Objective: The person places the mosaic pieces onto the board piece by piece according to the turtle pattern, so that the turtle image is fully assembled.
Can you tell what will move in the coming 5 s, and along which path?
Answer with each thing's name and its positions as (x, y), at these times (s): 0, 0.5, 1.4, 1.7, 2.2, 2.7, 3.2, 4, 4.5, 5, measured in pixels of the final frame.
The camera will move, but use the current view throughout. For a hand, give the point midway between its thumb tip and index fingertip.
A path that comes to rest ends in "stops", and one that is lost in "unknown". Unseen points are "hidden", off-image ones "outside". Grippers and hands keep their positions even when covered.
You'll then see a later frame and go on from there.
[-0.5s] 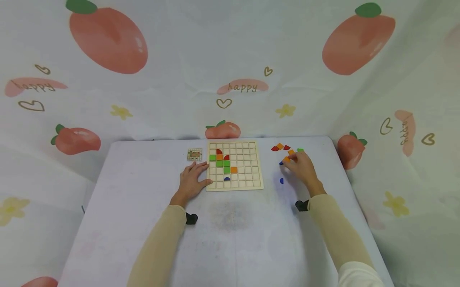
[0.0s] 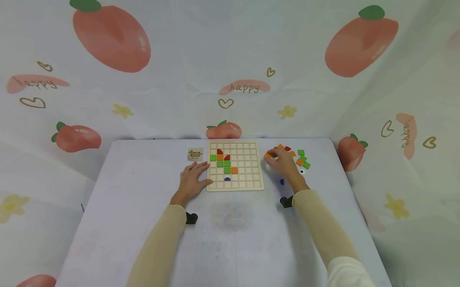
orange square tile: (267, 157) (245, 158) (234, 163) stops
right hand: (265, 157) (241, 160) (230, 164) (230, 163) (240, 160) (259, 158) (279, 157) (300, 163) (298, 166) (293, 160)

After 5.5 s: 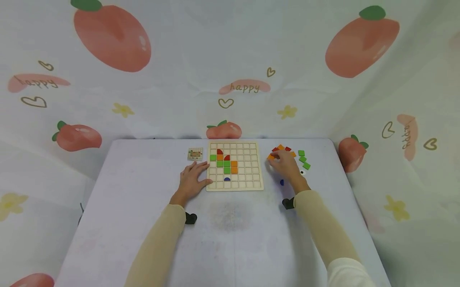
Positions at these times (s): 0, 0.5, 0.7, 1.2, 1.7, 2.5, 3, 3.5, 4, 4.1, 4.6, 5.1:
orange square tile: (271, 158) (251, 159) (245, 161) (241, 163) stops
right hand: (269, 158) (248, 160) (242, 163) (237, 164) (237, 164) (262, 153) (276, 148) (278, 150) (279, 153) (279, 153) (281, 155) (272, 154)

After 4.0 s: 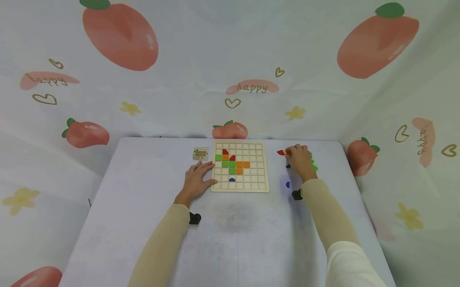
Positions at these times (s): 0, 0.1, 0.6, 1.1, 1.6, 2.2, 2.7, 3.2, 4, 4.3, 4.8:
orange square tile: (288, 151) (288, 152) (289, 153) (282, 153) (263, 161) (248, 169) stops
right hand: (286, 154) (286, 154) (288, 156) (279, 156) (260, 165) (245, 171) (242, 172) (243, 172) (270, 159) (283, 154) (300, 154)

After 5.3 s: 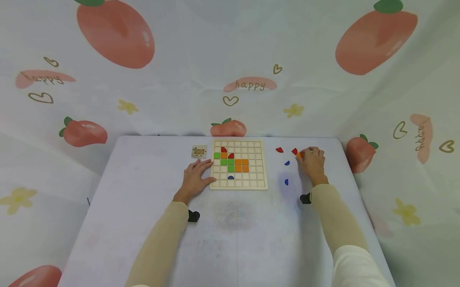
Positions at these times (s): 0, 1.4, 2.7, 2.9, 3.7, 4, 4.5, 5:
orange square tile: (299, 155) (266, 156) (252, 162) stops
right hand: (299, 157) (263, 157) (248, 163) (248, 163) (276, 156) (289, 156) (305, 155) (309, 159)

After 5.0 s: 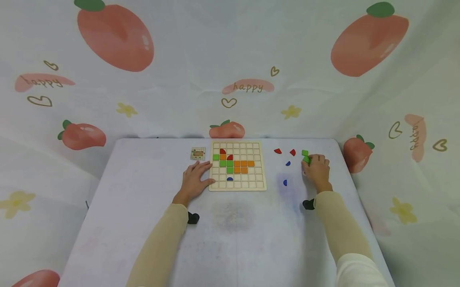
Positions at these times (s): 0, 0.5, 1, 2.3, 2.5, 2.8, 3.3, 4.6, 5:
green square tile: (306, 159) (305, 160) (297, 159) (252, 169) stops
right hand: (307, 160) (305, 162) (297, 160) (251, 170) (250, 170) (249, 170) (253, 166) (288, 163) (287, 164)

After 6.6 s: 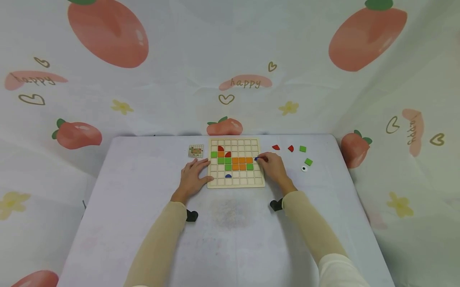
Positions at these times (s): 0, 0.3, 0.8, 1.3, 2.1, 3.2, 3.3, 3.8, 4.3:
green square tile: (308, 162) (308, 162) (308, 162) (308, 162) (308, 162) (309, 161) (309, 161) (306, 160) (288, 154)
right hand: (256, 158) (254, 160) (255, 161) (255, 161) (277, 152) (311, 162) (312, 163) (307, 163) (289, 155)

